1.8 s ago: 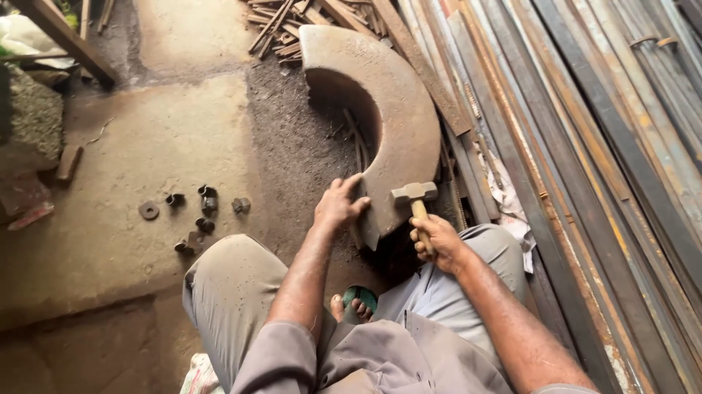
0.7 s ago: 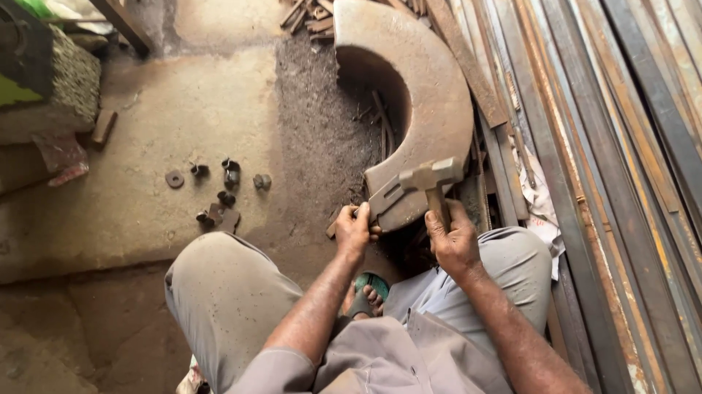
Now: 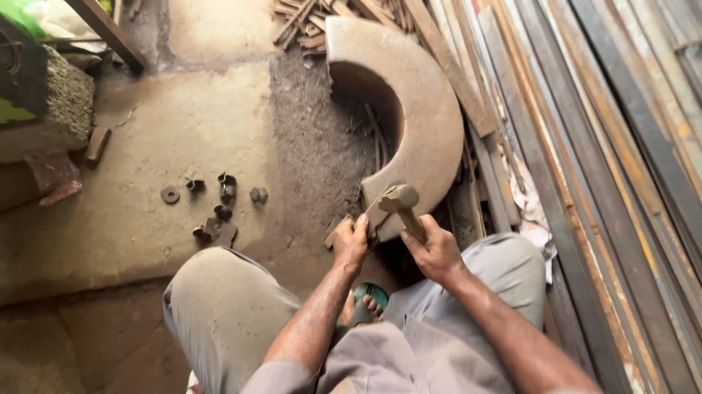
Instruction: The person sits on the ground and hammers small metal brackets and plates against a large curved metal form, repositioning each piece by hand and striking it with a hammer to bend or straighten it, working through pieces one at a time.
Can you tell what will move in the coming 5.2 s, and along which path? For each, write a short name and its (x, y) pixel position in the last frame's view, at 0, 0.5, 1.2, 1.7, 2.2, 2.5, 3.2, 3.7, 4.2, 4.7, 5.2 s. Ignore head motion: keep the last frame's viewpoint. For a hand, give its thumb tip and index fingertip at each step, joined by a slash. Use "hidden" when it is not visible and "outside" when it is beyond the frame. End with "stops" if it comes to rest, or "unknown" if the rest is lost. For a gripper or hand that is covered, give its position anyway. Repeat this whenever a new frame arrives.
hammer with wooden handle: (405, 209) (420, 198) (439, 176) (430, 184) (418, 169) (420, 189) (411, 183) (403, 154) (418, 148) (409, 179) (423, 174)
left hand: (366, 212)/(360, 230) (362, 215)/(368, 231) (366, 214)/(364, 232) (366, 216)/(367, 233) (367, 216)/(367, 234) (369, 218)/(369, 237) stops
right hand: (404, 233)/(413, 226) (416, 225)/(423, 214) (429, 204)/(439, 207) (422, 207)/(433, 203) (418, 191)/(429, 190) (415, 207)/(427, 201) (409, 202)/(423, 191) (405, 184)/(418, 178) (420, 183)/(429, 184) (410, 198)/(421, 200) (418, 198)/(429, 194)

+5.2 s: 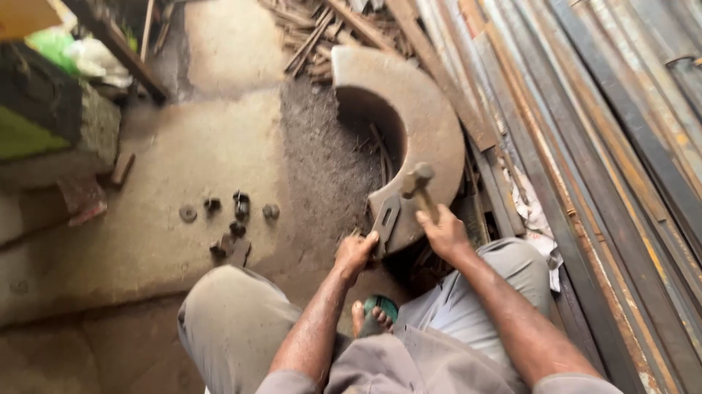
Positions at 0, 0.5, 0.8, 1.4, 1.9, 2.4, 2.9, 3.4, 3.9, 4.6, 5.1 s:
hammer with wooden handle: (421, 188) (446, 188) (417, 207) (428, 205) (406, 219) (423, 192) (422, 186) (413, 200) (415, 196) (417, 194) (441, 205)
slotted metal hasp plate: (385, 220) (386, 221) (394, 225) (393, 218) (389, 223) (392, 216) (388, 216) (388, 219) (390, 218) (388, 218) (392, 203)
left hand: (377, 232)/(376, 254) (378, 236)/(379, 245) (385, 240)/(381, 249) (385, 233)/(385, 243) (389, 231)/(388, 243) (385, 234)/(385, 246) (383, 233)/(384, 245) (384, 233)/(385, 245) (387, 233)/(387, 245) (386, 235)/(386, 247) (396, 217)/(385, 218)
right hand: (417, 211)/(428, 208) (444, 226)/(447, 225) (418, 230)/(425, 225) (426, 229)/(435, 228) (414, 240)/(424, 232) (426, 222)/(433, 216) (423, 219)/(431, 218) (412, 219)/(420, 209) (414, 217)/(423, 215) (418, 216)/(428, 214) (438, 215)/(435, 232)

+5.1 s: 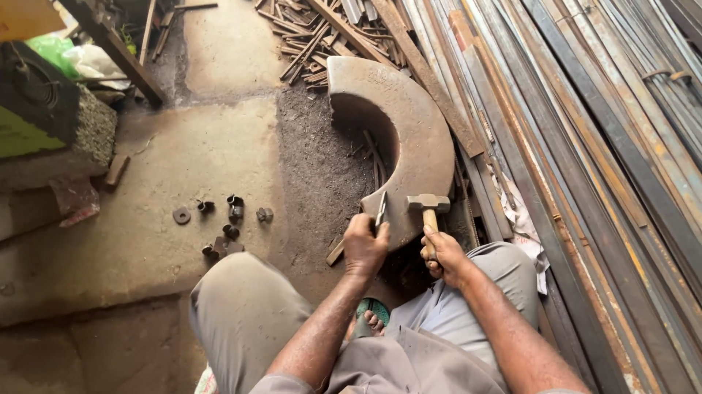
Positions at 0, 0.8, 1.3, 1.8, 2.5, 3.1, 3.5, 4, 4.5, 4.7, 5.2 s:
hammer with wooden handle: (429, 213) (429, 220) (424, 225) (429, 236) (438, 203) (426, 220) (436, 214) (436, 216) (421, 219) (439, 196) (436, 199)
slotted metal hasp plate: (381, 210) (389, 206) (379, 206) (387, 212) (392, 216) (388, 219) (392, 220) (391, 223) (388, 223) (388, 222) (391, 228)
left hand: (385, 224)/(374, 225) (392, 219)/(386, 218) (360, 233)/(361, 215) (379, 236)/(366, 224) (378, 237)/(368, 224) (377, 238)/(369, 224) (379, 242)/(369, 226) (375, 235)/(358, 232) (373, 233)/(368, 243) (375, 233)/(369, 246) (375, 242)/(369, 252)
right hand: (426, 223)/(423, 240) (430, 231)/(428, 244) (428, 239)/(422, 247) (429, 249)/(420, 253) (439, 246)/(442, 239) (412, 241)/(422, 238) (425, 240)/(436, 227) (425, 243)/(438, 234) (417, 239)/(430, 233) (439, 229)/(445, 236) (437, 236)/(444, 237)

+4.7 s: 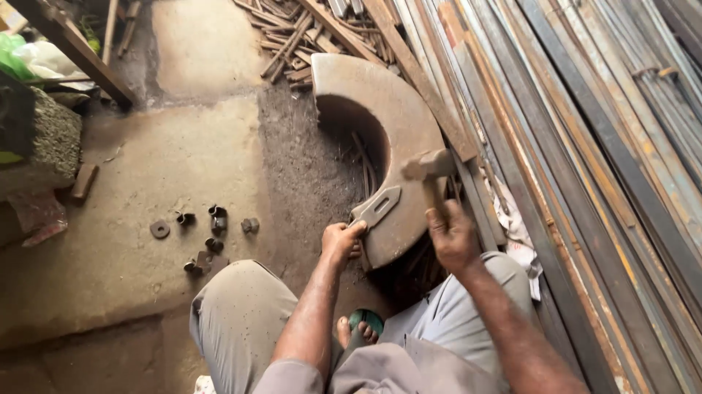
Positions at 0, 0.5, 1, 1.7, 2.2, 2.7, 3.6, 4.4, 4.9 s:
hammer with wooden handle: (430, 178) (427, 182) (427, 196) (414, 195) (413, 193) (410, 190) (424, 217) (460, 173) (465, 182)
slotted metal hasp plate: (378, 207) (381, 214) (381, 214) (380, 214) (380, 212) (375, 210) (402, 197) (395, 196) (419, 192)
left hand: (365, 219)/(359, 232) (365, 228)/(359, 238) (365, 228)/(361, 239) (365, 230)/(361, 238) (365, 228)/(361, 239) (362, 227)/(359, 236) (409, 210)/(399, 215) (381, 215)/(372, 229) (405, 205)/(390, 218)
right hand: (430, 212)/(436, 219) (428, 220)/(435, 221) (420, 230)/(433, 219) (417, 233)/(423, 232) (411, 219)/(420, 219) (405, 208)/(413, 209) (427, 227)/(418, 246) (456, 210)/(459, 203) (460, 201)/(473, 196)

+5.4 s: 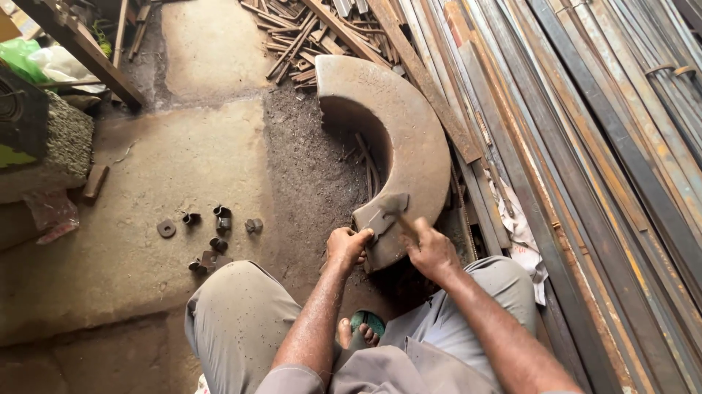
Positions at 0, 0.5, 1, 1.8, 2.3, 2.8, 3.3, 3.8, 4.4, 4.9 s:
hammer with wooden handle: (399, 213) (452, 184) (487, 208) (548, 188) outside outside outside outside outside outside
slotted metal hasp plate: (381, 223) (408, 204) (472, 184) (497, 166) (581, 127) (636, 100) outside outside outside outside
left hand: (370, 233)/(362, 242) (393, 219)/(386, 230) (479, 199)/(470, 201) (472, 182)/(477, 177) (567, 147)/(534, 162) (633, 118)/(592, 139) outside/(667, 111) outside outside outside
right hand: (397, 232)/(411, 225) (447, 194)/(445, 208) (490, 220)/(482, 235) (541, 198)/(534, 202) outside outside outside outside outside outside

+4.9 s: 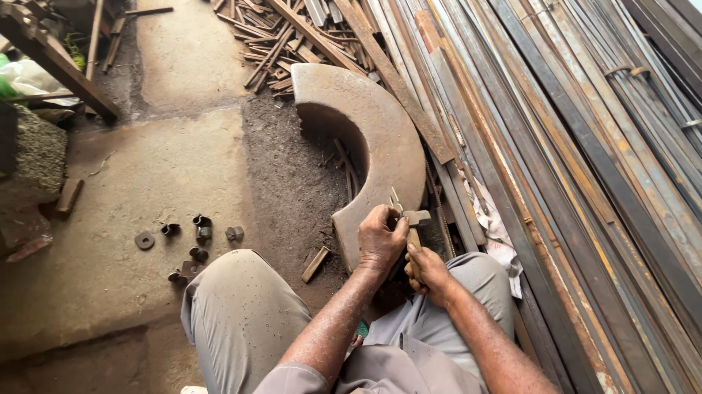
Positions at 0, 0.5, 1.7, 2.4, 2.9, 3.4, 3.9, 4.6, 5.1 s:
hammer with wooden handle: (412, 229) (400, 229) (401, 236) (419, 220) (395, 236) (391, 238) (403, 221) (412, 240) (410, 241)
slotted metal hasp plate: (395, 205) (368, 209) (370, 226) (374, 236) (374, 241) (375, 240) (378, 236) (386, 223) (384, 223)
left hand: (404, 218)/(396, 219) (362, 208)/(358, 208) (364, 238)/(359, 223) (367, 254)/(355, 243) (370, 253)/(361, 239) (358, 245)/(353, 253) (356, 240)/(351, 250) (395, 233)/(388, 234) (393, 235)/(387, 235)
right hand: (412, 243)/(409, 258) (394, 242)/(405, 247) (394, 250)/(413, 239) (410, 254)/(416, 246) (393, 253)/(404, 244) (390, 256)/(401, 248) (402, 245)/(404, 245) (412, 254)/(410, 264) (410, 254)/(408, 265)

